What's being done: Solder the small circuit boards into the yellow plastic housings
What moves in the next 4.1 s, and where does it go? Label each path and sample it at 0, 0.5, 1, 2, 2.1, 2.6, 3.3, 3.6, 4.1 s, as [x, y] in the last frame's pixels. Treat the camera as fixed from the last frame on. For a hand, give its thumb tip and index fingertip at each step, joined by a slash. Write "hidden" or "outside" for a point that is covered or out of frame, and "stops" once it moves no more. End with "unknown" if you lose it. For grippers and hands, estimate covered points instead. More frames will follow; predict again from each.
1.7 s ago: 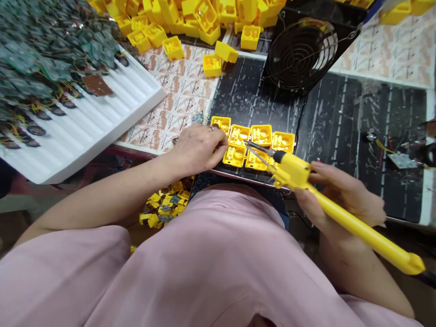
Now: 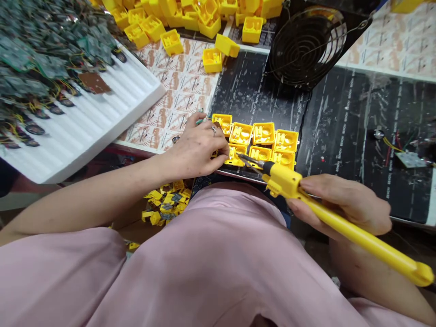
yellow soldering gun: [297, 190] [282, 190] [342, 157] [288, 132] [292, 134] [307, 127] [327, 133] [318, 138] [337, 151]
small circuit board with wires: hidden hidden hidden hidden hidden hidden [265, 133] [272, 135] [276, 140]
left hand: [225, 152]/[222, 157] [225, 151]/[218, 159] [226, 151]/[217, 160] [139, 92]/[165, 91] [86, 69]/[111, 80] unknown
right hand: [288, 193]/[297, 187] [272, 197]/[282, 205] [290, 179]/[314, 139] [261, 163]/[261, 135] [264, 158]/[264, 132] [276, 152]/[275, 143] [271, 148]/[270, 143] [280, 147]/[271, 143] [280, 156]/[290, 144]

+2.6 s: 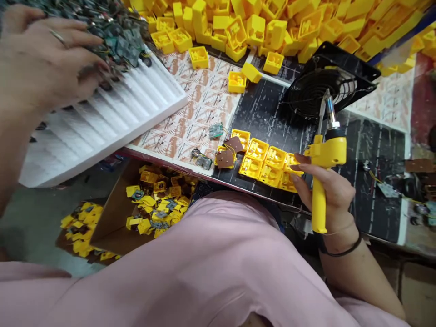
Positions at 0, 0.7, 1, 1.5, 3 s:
yellow soldering gun: [323, 160] [349, 172] [337, 173] [359, 189] [373, 202]
small circuit board with wires: hidden [293, 162] [296, 163] [306, 171] hidden
right hand: [290, 175]/[294, 169] [293, 174]/[303, 173] [299, 173]/[298, 172] [300, 181]/[333, 183] [373, 203]/[399, 189]

